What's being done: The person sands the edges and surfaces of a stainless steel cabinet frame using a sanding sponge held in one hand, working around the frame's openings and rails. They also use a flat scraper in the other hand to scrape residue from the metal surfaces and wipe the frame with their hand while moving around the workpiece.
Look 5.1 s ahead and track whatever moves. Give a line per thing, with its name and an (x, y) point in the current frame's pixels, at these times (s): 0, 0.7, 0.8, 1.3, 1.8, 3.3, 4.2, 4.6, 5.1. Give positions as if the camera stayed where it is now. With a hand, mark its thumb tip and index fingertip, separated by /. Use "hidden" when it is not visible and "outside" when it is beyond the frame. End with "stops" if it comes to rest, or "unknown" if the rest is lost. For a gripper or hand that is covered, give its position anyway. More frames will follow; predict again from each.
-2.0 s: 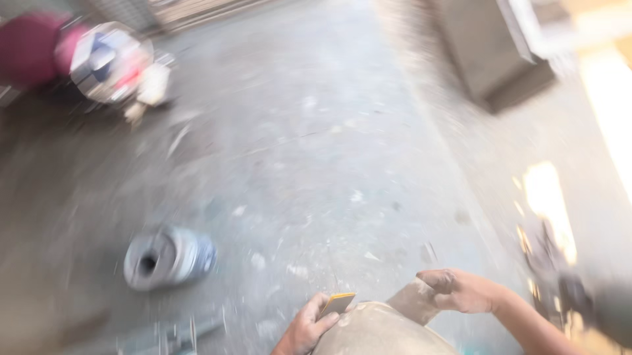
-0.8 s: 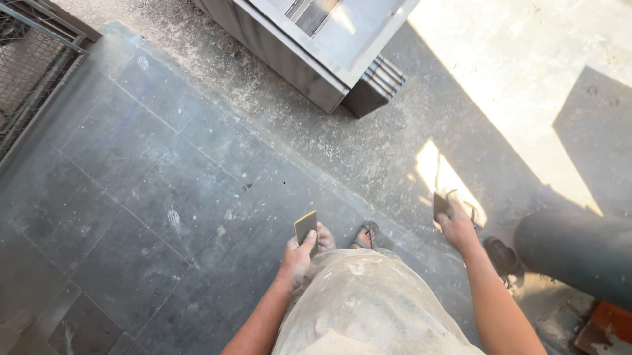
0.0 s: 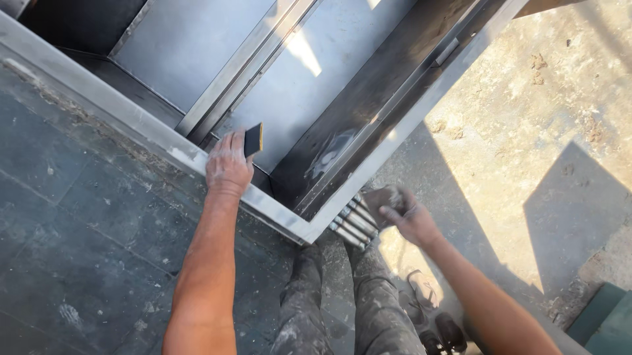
black sanding pad with yellow edge: (253, 141) (263, 144) (262, 145) (272, 139) (280, 149) (290, 132) (252, 94) (233, 75) (238, 83)
flat metal scraper: (382, 204) (474, 63) (447, 84) (375, 133) (397, 138) (328, 199) (309, 184) (314, 172) (310, 139)
left hand: (265, 138)/(250, 98) (258, 137)/(253, 106) (255, 149)/(250, 112) (265, 151)/(256, 110) (268, 149)/(261, 121) (275, 130)/(269, 99) unknown
right hand: (368, 202)/(382, 170) (453, 64)/(466, 36) (424, 74)/(425, 61) (368, 126)/(377, 129) (384, 126)/(399, 125) (319, 204)/(313, 176) (289, 165)/(310, 126) (300, 160)/(309, 120) (302, 140)/(308, 138)

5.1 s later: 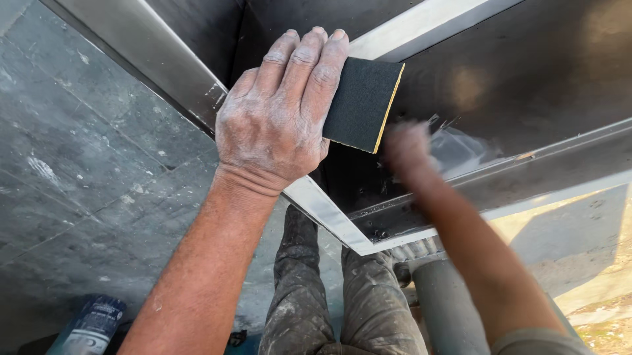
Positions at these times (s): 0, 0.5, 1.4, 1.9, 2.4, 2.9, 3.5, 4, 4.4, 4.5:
black sanding pad with yellow edge: (360, 104) (353, 109) (341, 73) (335, 67) (325, 83) (329, 73) (316, 78) (324, 74) (341, 78) (354, 80)
flat metal scraper: (390, 143) (347, 187) (472, 163) (601, 158) (455, 195) (448, 208) (505, 181) (583, 172) (447, 225) (572, 181)
left hand: (317, 82)/(332, 31) (321, 88)/(331, 37) (302, 81)/(316, 22) (302, 77)/(311, 25) (288, 87)/(291, 55) (298, 81)/(315, 28) (292, 77)/(304, 29) (307, 69)/(329, 14) (331, 74)/(361, 3) (345, 73)/outside
right hand: (380, 141)/(388, 138) (370, 173)/(371, 163) (451, 160)/(471, 124) (593, 159)/(596, 143) (429, 225)/(429, 199) (465, 216)/(482, 188) (506, 170)/(507, 160) (569, 196)/(584, 155) (478, 222)/(483, 178) (572, 210)/(578, 152)

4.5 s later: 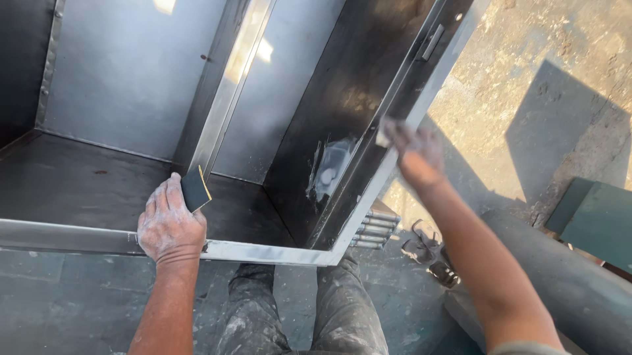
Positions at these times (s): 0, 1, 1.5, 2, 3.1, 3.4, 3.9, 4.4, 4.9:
black sanding pad with yellow edge: (195, 189) (205, 200) (191, 196) (300, 238) (345, 249) (367, 239) (349, 225) (341, 230) (341, 228)
flat metal scraper: (386, 134) (392, 204) (344, 248) (355, 266) (284, 282) (277, 277) (288, 246) (280, 222) (259, 197)
left hand: (190, 189)/(172, 152) (221, 179)/(205, 159) (209, 184)/(192, 166) (297, 245)/(318, 214) (358, 252)/(369, 236) (372, 237)/(393, 234) (353, 224)/(367, 215) (340, 224)/(353, 210) (343, 215)/(352, 198)
right hand: (403, 149)/(372, 118) (388, 193)/(396, 180) (352, 244)/(369, 231) (349, 257)/(357, 251) (288, 282)/(308, 271) (284, 276)/(302, 269) (284, 246)/(290, 241) (280, 224)/(279, 221) (263, 195)/(262, 193)

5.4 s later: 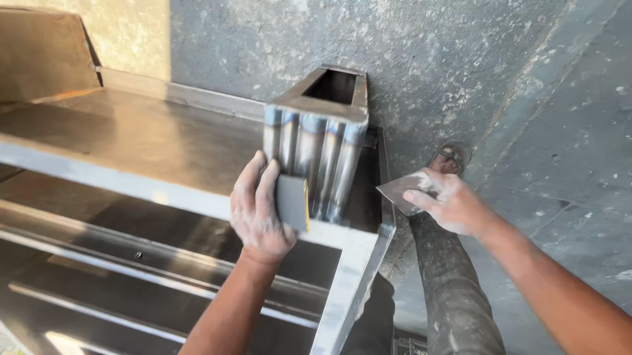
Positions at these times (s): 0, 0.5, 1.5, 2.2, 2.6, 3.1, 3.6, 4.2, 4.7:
black sanding pad with yellow edge: (291, 203) (297, 169) (311, 332) (314, 326) (317, 324) (321, 322) (321, 325) (320, 322) (317, 331)
flat metal scraper: (404, 193) (428, 319) (366, 309) (414, 320) (371, 270) (358, 304) (364, 310) outside (387, 260)
left hand: (293, 203)/(268, 166) (287, 170)/(271, 131) (315, 332)/(308, 310) (317, 324)/(308, 304) (320, 325)/(311, 305) (324, 326)/(310, 306) (322, 326)/(308, 305) (321, 322)/(306, 301) (317, 333)/(302, 308)
right hand: (398, 191)/(396, 180) (429, 320)/(438, 319) (348, 296)/(345, 288) (391, 305)/(391, 293) (381, 278)/(369, 258) (370, 311)/(360, 287) (376, 299)/(348, 276) (350, 324)/(327, 326) (374, 260)/(370, 244)

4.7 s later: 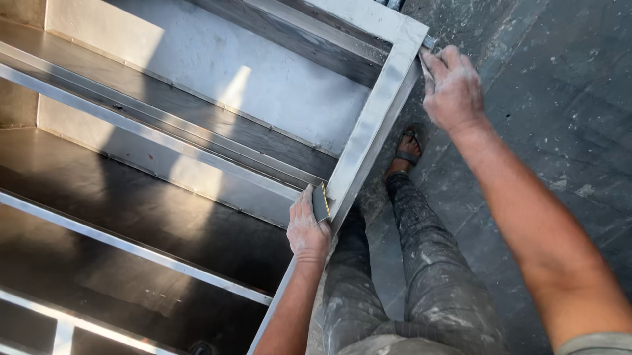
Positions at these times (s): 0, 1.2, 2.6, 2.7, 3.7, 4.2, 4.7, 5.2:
black sanding pad with yellow edge: (320, 203) (277, 263) (243, 295) (244, 293) (265, 253) (262, 252) (260, 234) (231, 272)
flat metal scraper: (427, 71) (344, 208) (319, 210) (328, 166) (307, 196) (221, 3) (298, 196) (278, 234)
left hand: (319, 206)/(309, 175) (282, 260)/(278, 229) (231, 284)/(220, 262) (231, 282)/(217, 265) (267, 251)/(247, 252) (265, 253)/(248, 254) (267, 231)/(239, 244) (231, 269)/(212, 278)
right hand: (415, 71)/(415, 55) (333, 199)/(335, 190) (337, 213)/(306, 188) (330, 192)/(308, 170) (298, 190)/(306, 178) (243, 43)/(244, 22) (297, 188)/(277, 185) (268, 240)/(240, 235)

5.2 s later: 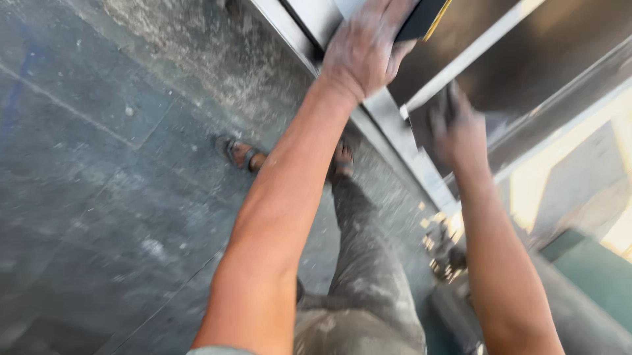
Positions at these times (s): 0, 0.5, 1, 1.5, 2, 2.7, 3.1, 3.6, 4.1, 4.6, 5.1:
black sanding pad with yellow edge: (425, 19) (314, 197) (301, 191) (293, 197) (263, 176) (2, 57) outside outside hidden hidden hidden
flat metal scraper: (429, 123) (349, 155) (337, 138) (282, 78) outside outside outside hidden hidden outside hidden
left hand: (433, 27)/outside (319, 195)/(317, 180) (310, 182)/(310, 168) (296, 184)/(302, 168) (259, 171)/(285, 151) outside outside outside unknown
right hand: (416, 93)/(437, 53) (371, 163)/(353, 154) (369, 149)/(344, 127) (304, 76)/(260, 48) outside outside outside unknown

